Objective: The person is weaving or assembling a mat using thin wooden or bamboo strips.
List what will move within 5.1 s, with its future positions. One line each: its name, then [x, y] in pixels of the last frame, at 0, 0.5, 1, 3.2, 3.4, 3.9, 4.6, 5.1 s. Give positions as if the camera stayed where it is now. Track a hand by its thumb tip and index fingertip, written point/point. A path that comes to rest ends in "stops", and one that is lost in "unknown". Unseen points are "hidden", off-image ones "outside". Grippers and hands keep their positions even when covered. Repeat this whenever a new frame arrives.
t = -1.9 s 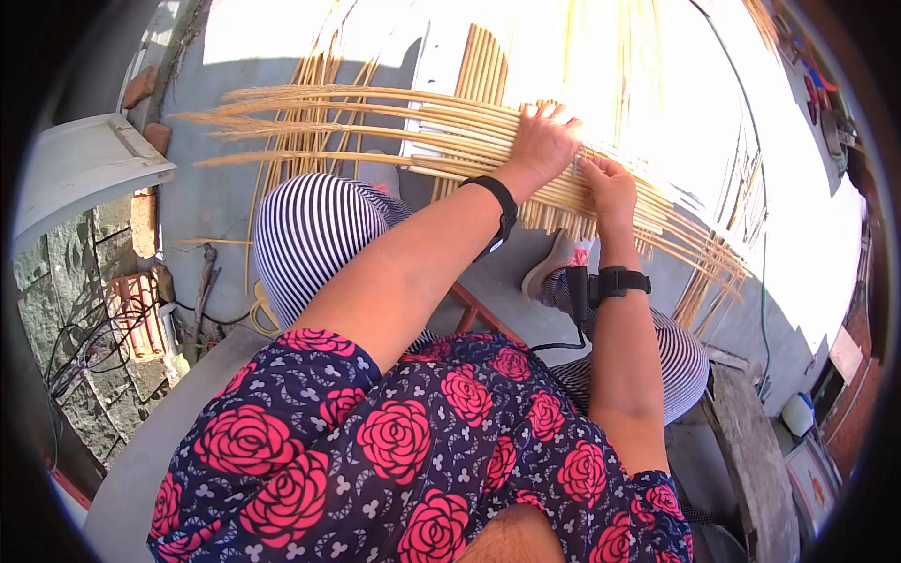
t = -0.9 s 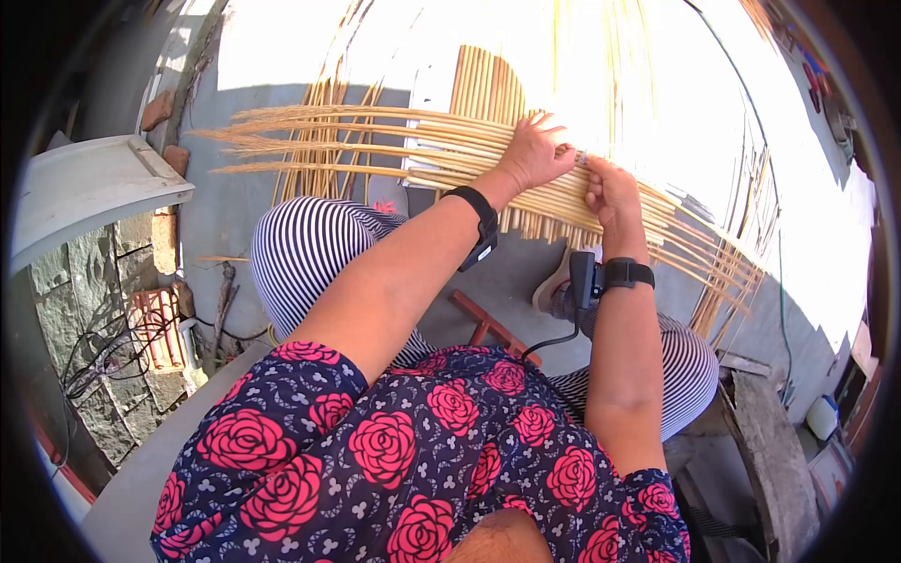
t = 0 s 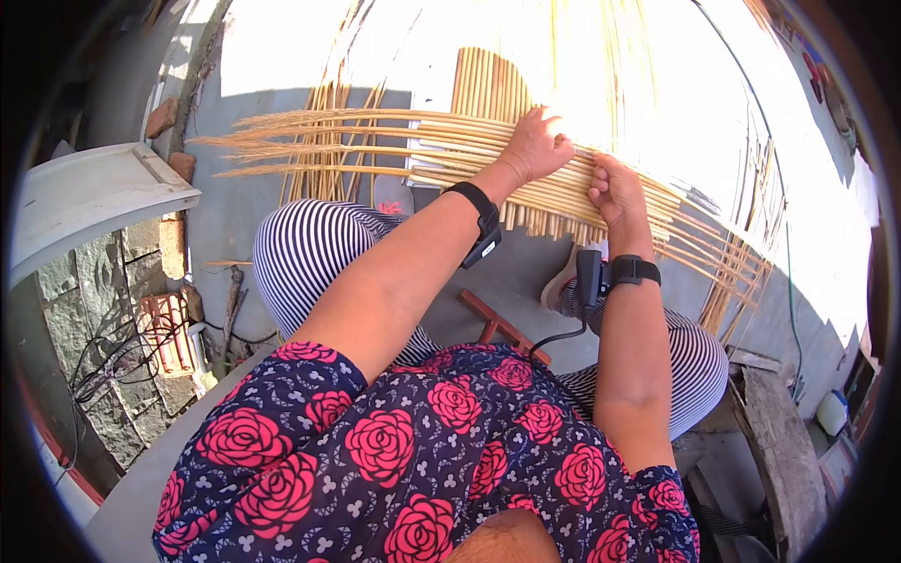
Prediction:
thin white binding string: [590, 153] [587, 152] [585, 148] hidden [591, 19] [591, 136] [576, 82] [577, 81]
left hand: [564, 140]/[566, 125] [573, 163]/[573, 155] [575, 153]/[568, 150] unknown

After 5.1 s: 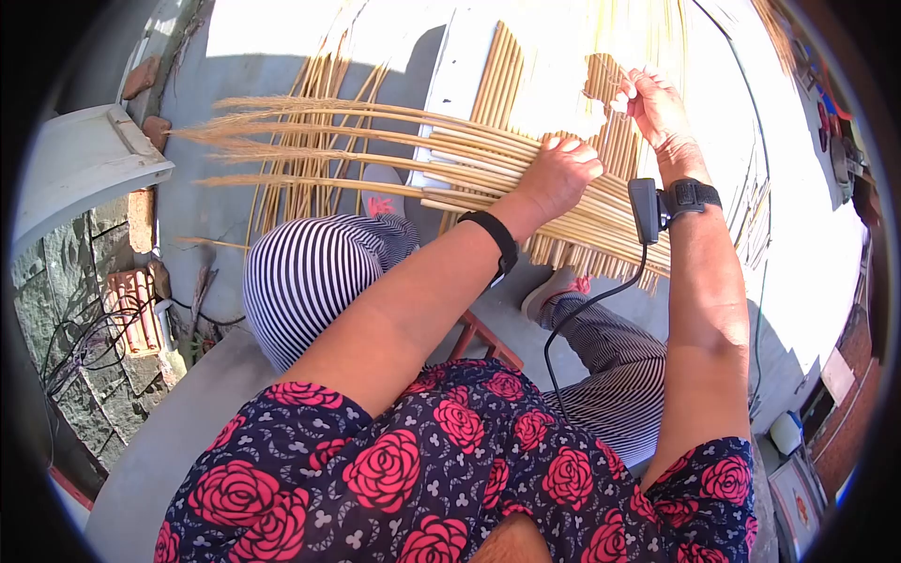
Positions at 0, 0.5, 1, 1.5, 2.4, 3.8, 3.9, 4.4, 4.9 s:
pair of long reed stalks: hidden hidden hidden hidden hidden hidden [309, 155] [265, 220] [258, 271]
thin white binding string: [614, 113] [606, 105] [620, 120] [644, 147] hidden [597, 161] [600, 161] stops
left hand: [584, 175]/[595, 173] [596, 192]/[608, 180] [596, 193]/[595, 183] [591, 194]/[589, 181] [657, 224]/[663, 195] [300, 257]/[301, 260] [297, 258]/[296, 263] [268, 321]/[273, 334] [265, 362]/[274, 369]
right hand: [631, 67]/[627, 75] [630, 78]/[621, 83] [646, 87]/[640, 90] [680, 112]/[682, 115] [594, 179]/[594, 183] [606, 172]/[603, 182] stops

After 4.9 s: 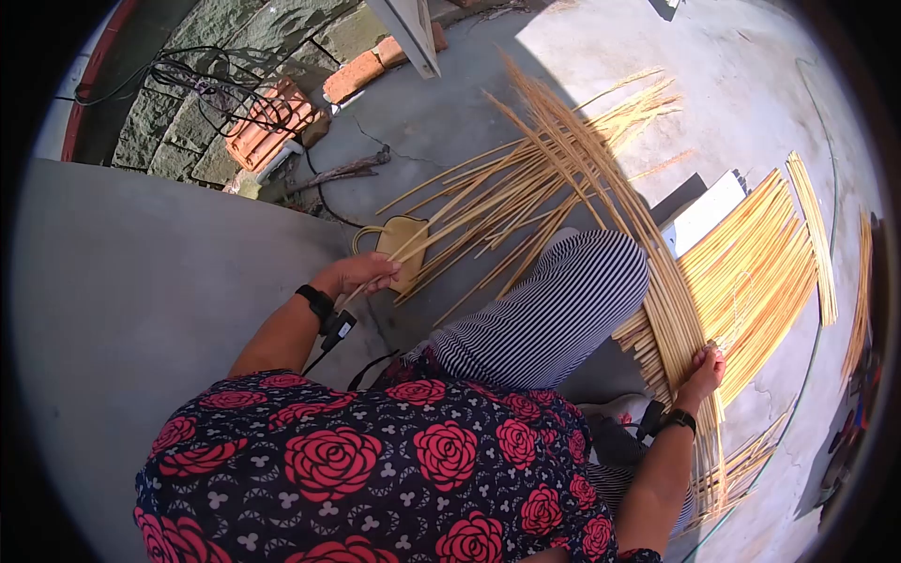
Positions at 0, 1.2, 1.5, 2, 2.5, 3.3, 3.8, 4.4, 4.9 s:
pair of long reed stalks: [472, 208] [409, 204] [413, 130] [380, 57] [372, 78] [343, 92] [333, 85] [787, 283] [735, 320]
left hand: [396, 269]/[393, 280] [368, 251]/[371, 266] [377, 207]/[380, 222] [434, 99]/[438, 99] [454, 152]/[455, 151] [456, 165]/[457, 165] [450, 176]/[453, 178] [648, 217]/[643, 207] [684, 266]/[688, 265]

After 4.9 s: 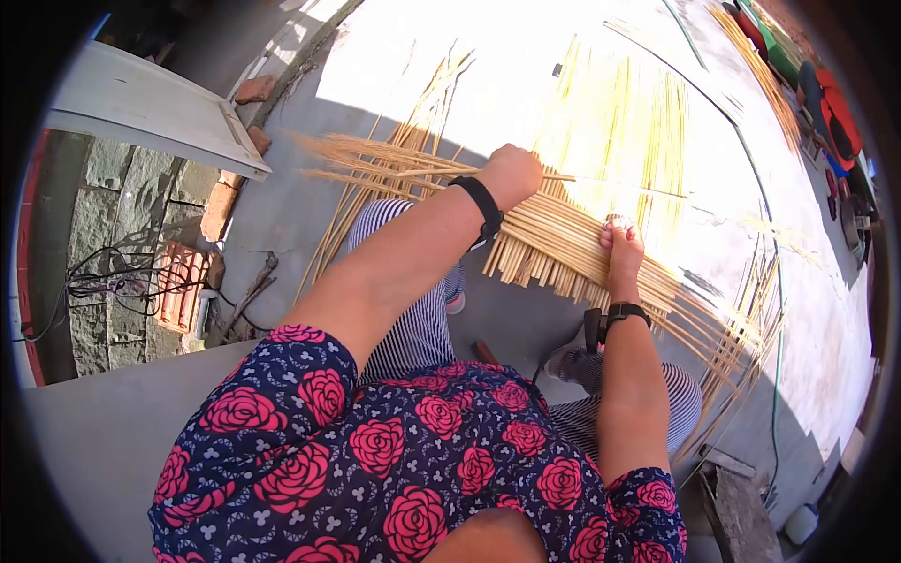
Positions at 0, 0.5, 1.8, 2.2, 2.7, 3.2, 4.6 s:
pair of long reed stalks: [605, 184] [616, 191] [604, 207] [603, 202] [598, 202] [609, 207] [613, 213]
thin white binding string: [615, 218] [618, 219] [629, 224] [632, 226] stops
left hand: [514, 180]/[520, 176] [533, 171]/[536, 160] [551, 193]/[543, 192] [563, 191]/[549, 188] [557, 192]/[544, 189] [570, 191]/[577, 181] [595, 210]/[598, 202]
right hand: [614, 224]/[611, 224] [615, 223]/[614, 223] [645, 223]/[638, 221] stops

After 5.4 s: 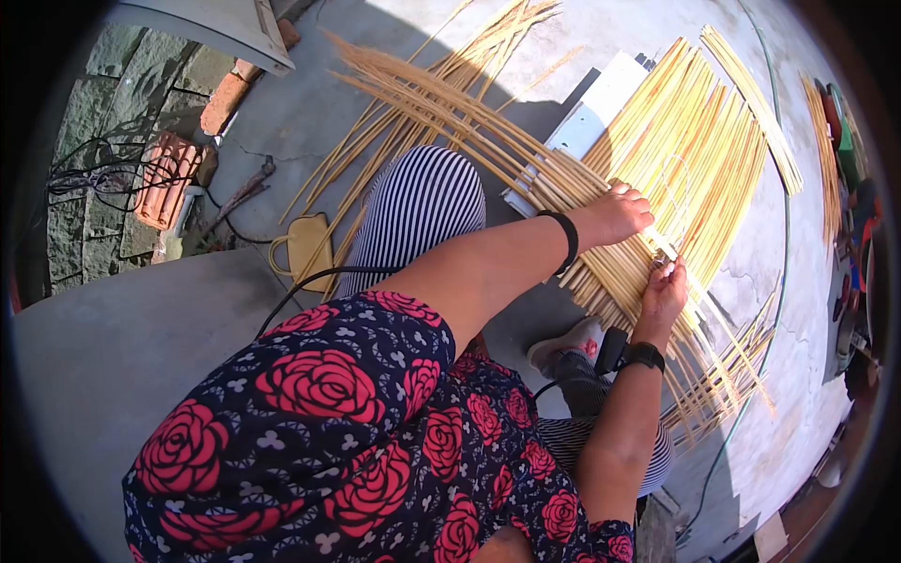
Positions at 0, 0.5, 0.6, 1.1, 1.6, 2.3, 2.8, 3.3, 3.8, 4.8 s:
right hand: [682, 261]/[678, 258] [678, 257]/[675, 256] [679, 258]/[675, 257] [679, 259]/[676, 258] [678, 259]/[675, 258] [674, 261]/[671, 258] [672, 263]/[669, 260] [675, 271]/[672, 273] [659, 263]/[664, 259] [666, 260]/[670, 258]

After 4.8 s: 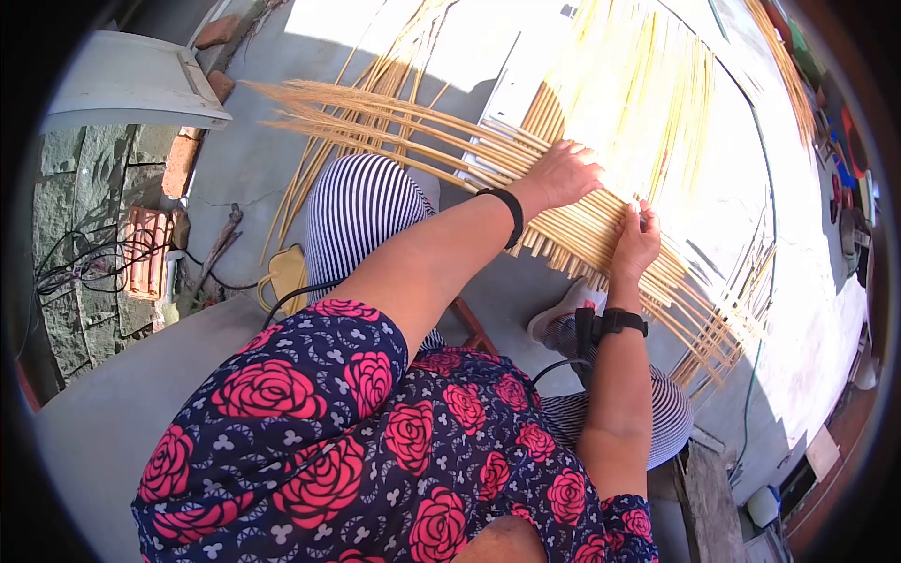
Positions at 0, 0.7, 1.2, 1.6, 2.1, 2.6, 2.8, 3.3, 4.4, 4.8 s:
thin white binding string: [638, 201] [645, 214] [645, 215] [643, 210] [632, 194] [627, 195] [629, 194] [627, 194] [642, 204] [693, 234]
right hand: [634, 206]/[639, 204] [650, 216]/[647, 216] [653, 217]/[648, 217] [651, 215]/[646, 224] [630, 206]/[636, 201] [627, 203]/[631, 197] [628, 203]/[632, 197] [627, 204]/[631, 197] [639, 204]/[638, 212] [702, 244]/[699, 248]

